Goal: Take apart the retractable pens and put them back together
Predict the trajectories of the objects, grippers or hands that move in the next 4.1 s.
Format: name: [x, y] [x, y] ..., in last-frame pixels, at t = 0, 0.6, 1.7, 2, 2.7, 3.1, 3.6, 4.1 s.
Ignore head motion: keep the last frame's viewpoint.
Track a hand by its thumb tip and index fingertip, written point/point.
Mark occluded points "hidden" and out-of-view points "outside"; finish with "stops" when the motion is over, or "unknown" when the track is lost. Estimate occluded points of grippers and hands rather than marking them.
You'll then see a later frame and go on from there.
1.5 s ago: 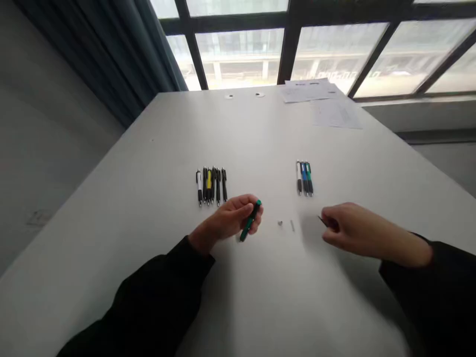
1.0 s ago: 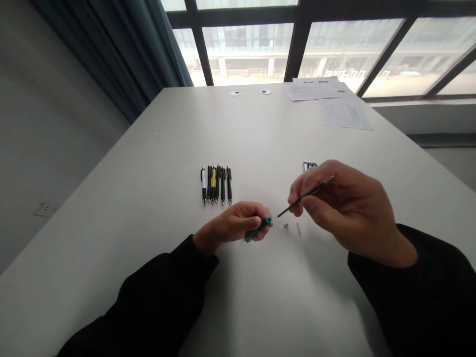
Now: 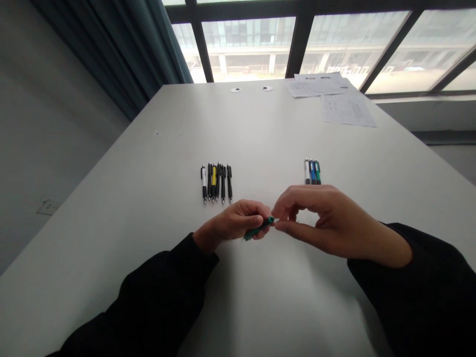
silver pen tip cone: [288, 226] [288, 226] [288, 226] [287, 221] [286, 210] [285, 204] [286, 205] [281, 210]
left hand: [262, 220]/[267, 226] [260, 222]/[264, 225] [262, 221]/[267, 225] [263, 221]/[267, 226] [263, 221]/[267, 225] [266, 217]/[273, 218] [269, 217]/[275, 216] [271, 216]/[276, 218]
right hand: [282, 227]/[278, 224] [301, 225]/[307, 227] [284, 213]/[284, 216] [283, 221]/[279, 221] [289, 228]/[289, 232] [288, 211]/[286, 202] [286, 212]/[282, 204] [286, 213]/[280, 213]

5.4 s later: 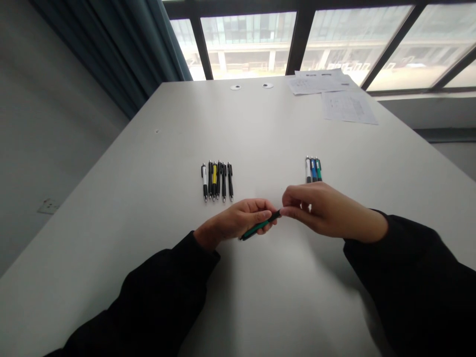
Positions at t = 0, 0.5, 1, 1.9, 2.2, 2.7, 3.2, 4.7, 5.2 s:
green retractable pen: [261, 225] [263, 226] hidden hidden hidden hidden [315, 161] [337, 154] [337, 156]
left hand: [275, 214]/[275, 217] [278, 217]/[276, 218] [228, 170]/[209, 114] [217, 149]/[219, 122] [219, 152]/[215, 126] [271, 167]/[276, 156] [291, 208]/[288, 202] [292, 203]/[291, 207] [291, 205]/[290, 208]
right hand: [281, 212]/[291, 214] [275, 209]/[302, 218] [270, 245]/[275, 259] [379, 161]/[381, 160] [392, 160]/[392, 152] [274, 249]/[279, 247] [306, 179]/[299, 169] [329, 185]/[318, 182] [325, 184]/[319, 182]

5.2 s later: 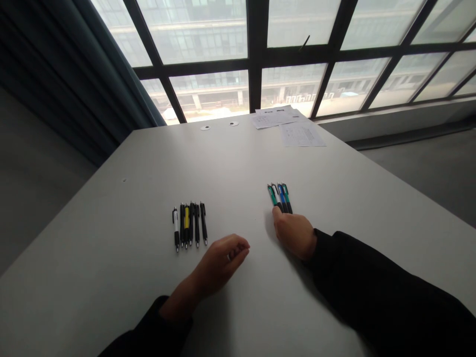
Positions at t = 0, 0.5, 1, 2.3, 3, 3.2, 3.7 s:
green retractable pen: [274, 199] [271, 198] [274, 197] [241, 220] stops
black retractable pen: [204, 223] [204, 223] [204, 223] [212, 222] [236, 220] [224, 201] [228, 207]
left hand: [247, 251]/[248, 253] [247, 252]/[248, 254] [247, 253]/[248, 255] [205, 234]/[200, 241] [169, 256]/[162, 244] [120, 246]/[88, 247] [107, 251]/[87, 250]
right hand: [280, 219]/[276, 216] [272, 213]/[275, 210] [274, 208]/[276, 209] [251, 239]/[251, 239] [257, 229]/[261, 222] [246, 220]/[252, 211] [250, 220]/[253, 207]

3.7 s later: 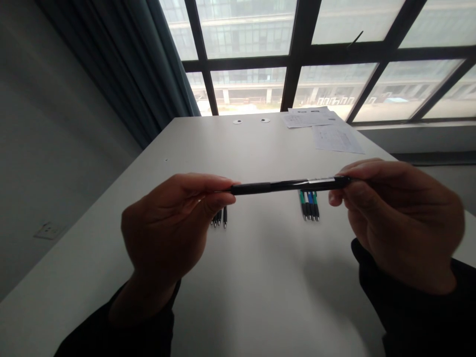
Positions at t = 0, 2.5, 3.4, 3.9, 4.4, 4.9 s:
black retractable pen: [289, 185] [288, 201] [275, 220] [273, 217] [274, 223] [267, 221]
left hand: [233, 188]/[228, 182] [231, 189]/[233, 223] [279, 231]/[280, 219] [274, 227]/[276, 217] [278, 234]/[275, 227] [278, 229]/[276, 210]
right hand: [343, 186]/[354, 174] [347, 190]/[351, 230] [288, 221]/[291, 233] [288, 222]/[289, 221] [284, 232]/[285, 226] [284, 231]/[279, 213]

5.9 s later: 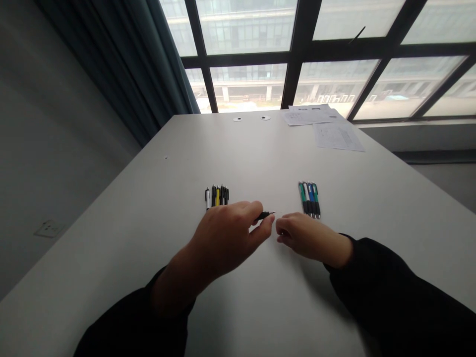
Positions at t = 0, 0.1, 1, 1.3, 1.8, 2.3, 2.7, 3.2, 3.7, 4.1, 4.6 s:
black retractable pen: [263, 215] [265, 216] hidden hidden [254, 226] [254, 228] [254, 229] [254, 229] [259, 225] [259, 224] [252, 251]
thin ink refill: [271, 212] [274, 214] [280, 216] [286, 212] [279, 215] [279, 216] [280, 217] [279, 217] [286, 216] [307, 196] [315, 250]
small metal spring: hidden hidden hidden [306, 208] hidden hidden hidden hidden hidden [292, 239] [292, 239]
left hand: [270, 217]/[251, 229] [271, 220]/[250, 231] [274, 223]/[268, 225] [261, 222]/[256, 232] [258, 222]/[250, 233] [259, 223]/[250, 233] [259, 223]/[248, 233] [259, 224]/[248, 234] [262, 225]/[254, 234] [267, 222]/[260, 231] [272, 220]/[263, 234]
right hand: [279, 236]/[282, 239] [280, 239]/[283, 242] [289, 222]/[289, 221] [301, 202]/[307, 212] [292, 232]/[300, 240] [291, 241]/[291, 231] [297, 242]/[290, 238] [297, 245]/[292, 238] [278, 229]/[275, 222] [307, 194]/[307, 195] [311, 245]/[322, 255]

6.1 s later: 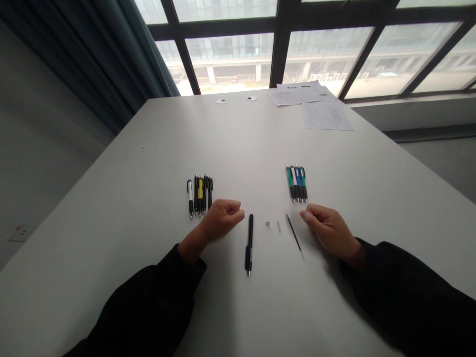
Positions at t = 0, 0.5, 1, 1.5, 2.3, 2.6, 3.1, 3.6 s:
black retractable pen: [249, 244] [250, 246] [235, 210] [285, 263] [279, 249] [275, 247] [273, 241] [278, 246]
thin ink refill: [295, 236] [294, 235] [302, 230] hidden [339, 238] [320, 245] hidden hidden
left hand: [242, 212]/[227, 217] [264, 236]/[241, 232] [240, 193]/[242, 202] [301, 274]/[308, 262] [293, 254]/[299, 255] [290, 254]/[297, 250] [286, 247]/[298, 237] [279, 244]/[300, 240]
right hand: [301, 211]/[318, 225] [289, 232]/[305, 237] [309, 233]/[311, 240] unknown

